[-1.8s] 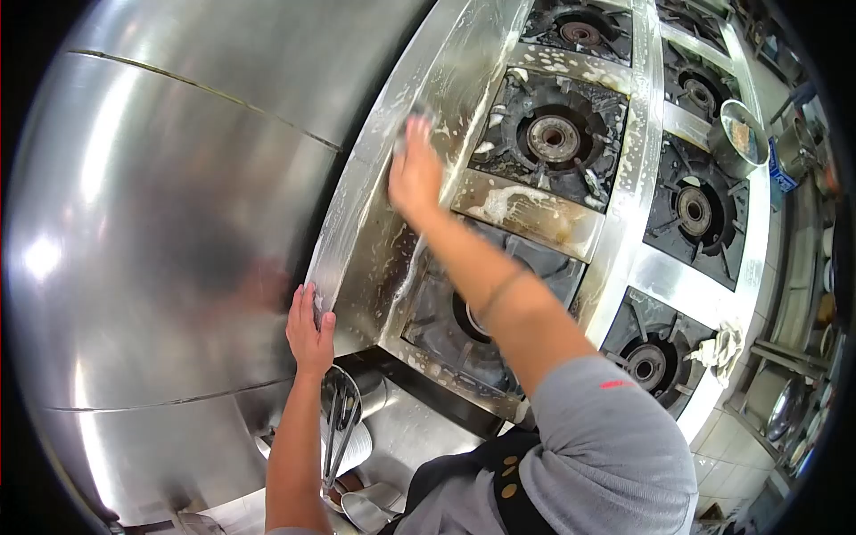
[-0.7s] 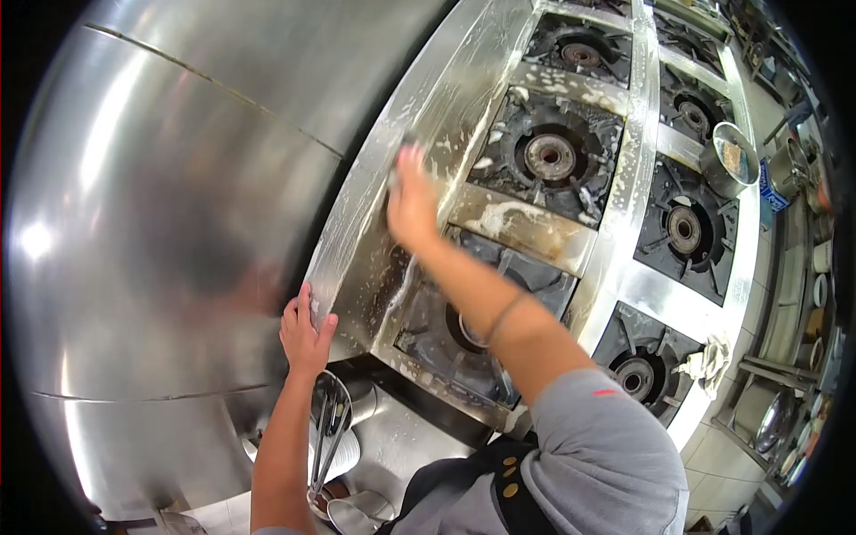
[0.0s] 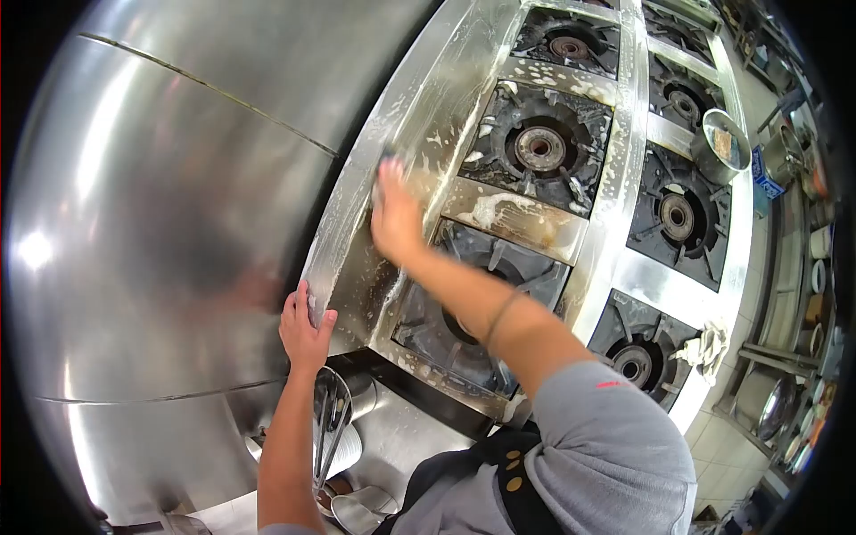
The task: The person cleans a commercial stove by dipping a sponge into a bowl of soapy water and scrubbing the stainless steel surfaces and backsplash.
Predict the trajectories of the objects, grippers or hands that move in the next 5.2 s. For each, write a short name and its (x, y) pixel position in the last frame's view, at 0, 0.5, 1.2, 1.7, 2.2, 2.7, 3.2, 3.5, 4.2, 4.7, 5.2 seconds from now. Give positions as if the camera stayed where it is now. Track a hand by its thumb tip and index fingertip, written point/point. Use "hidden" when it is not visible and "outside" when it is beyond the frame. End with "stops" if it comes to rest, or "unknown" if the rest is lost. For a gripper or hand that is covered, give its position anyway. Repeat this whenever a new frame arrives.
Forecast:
dark scouring sponge: (388, 162) (387, 191) (427, 106) (432, 95) (427, 114) (420, 154) (422, 158) (420, 145) (450, 142) (449, 149) (414, 189)
right hand: (378, 194)/(388, 163) (374, 227)/(376, 194) (410, 119)/(427, 102) (415, 110)/(432, 91) (411, 131)/(419, 111) (407, 181)/(419, 154) (406, 186)/(416, 157) (418, 164)/(424, 139) (429, 156)/(444, 141) (433, 159)/(445, 148) (388, 214)/(414, 188)

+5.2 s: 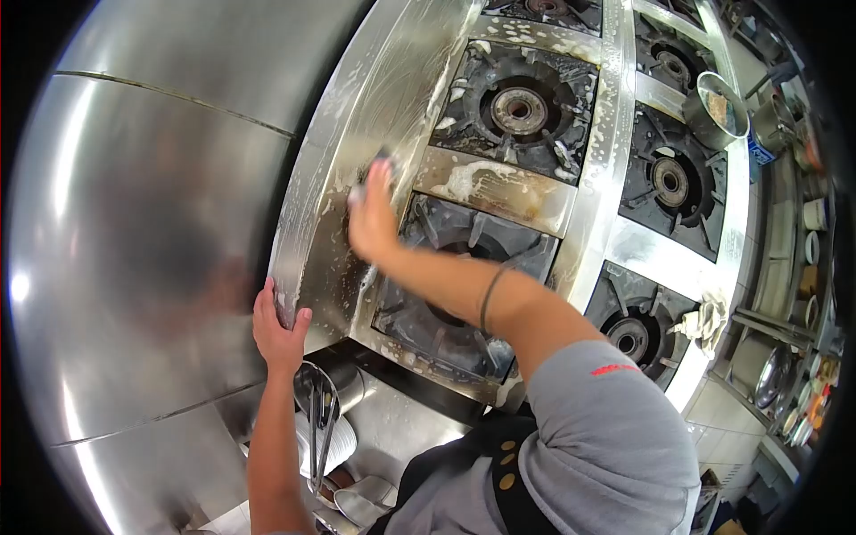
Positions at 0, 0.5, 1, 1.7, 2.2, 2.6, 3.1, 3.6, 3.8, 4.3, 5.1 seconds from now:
dark scouring sponge: (380, 165) (322, 254) (318, 272) (352, 167) (400, 160) (410, 131) (388, 163) (366, 214) (392, 157) (385, 163) (356, 185)
left hand: (308, 311)/(269, 281) (298, 309)/(267, 282) stops
right hand: (354, 195)/(380, 163) (299, 313)/(320, 261) (308, 309)/(314, 275) (342, 193)/(351, 162) (387, 168)/(398, 152) (395, 144)/(407, 129) (377, 182)/(389, 158) (360, 239)/(364, 211) (381, 172)/(391, 149) (380, 184)/(389, 162) (347, 215)/(353, 182)

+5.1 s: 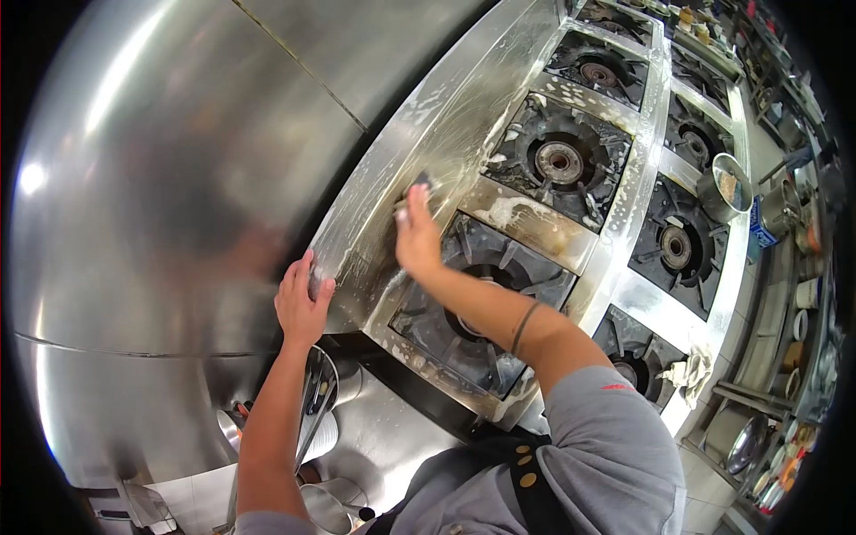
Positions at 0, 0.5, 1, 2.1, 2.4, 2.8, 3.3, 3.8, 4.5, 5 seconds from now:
dark scouring sponge: (417, 189) (369, 263) (342, 284) (401, 273) (396, 280) (364, 291) (367, 267) (439, 205) (485, 133) (455, 168)
left hand: (332, 282)/(308, 253) (325, 281)/(307, 254) (306, 277)/(310, 252) (330, 291)/(316, 258) (334, 288)/(317, 255) (328, 284)/(316, 254) (329, 285)/(316, 254) (340, 292)/(318, 253) stops
right hand: (403, 212)/(415, 185) (338, 307)/(364, 262) (312, 330)/(337, 285) (360, 290)/(399, 267) (356, 291)/(393, 270) (329, 338)/(355, 294) (341, 308)/(363, 268) (406, 218)/(434, 204) (462, 122)/(485, 131) (421, 174)/(454, 168)

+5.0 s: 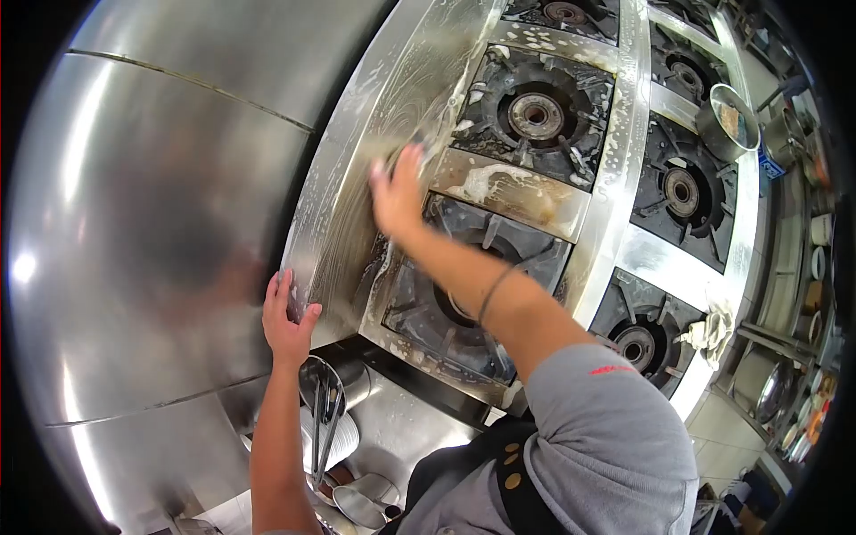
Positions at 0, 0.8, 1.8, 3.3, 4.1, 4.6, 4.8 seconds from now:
dark scouring sponge: (413, 148) (380, 193) (406, 104) (355, 104) (286, 300) (277, 289) (319, 142)
left hand: (320, 307)/(286, 272) (317, 306)/(286, 273) (320, 307)/(286, 273) (312, 312)/(277, 279) (274, 312)/(251, 286) (317, 311)/(264, 284) (320, 315)/(263, 285)
right hand: (375, 165)/(414, 147) (378, 225)/(370, 198) (401, 127)/(401, 109) (368, 116)/(359, 106) (307, 317)/(291, 315) (302, 313)/(285, 305) (340, 160)/(332, 145)

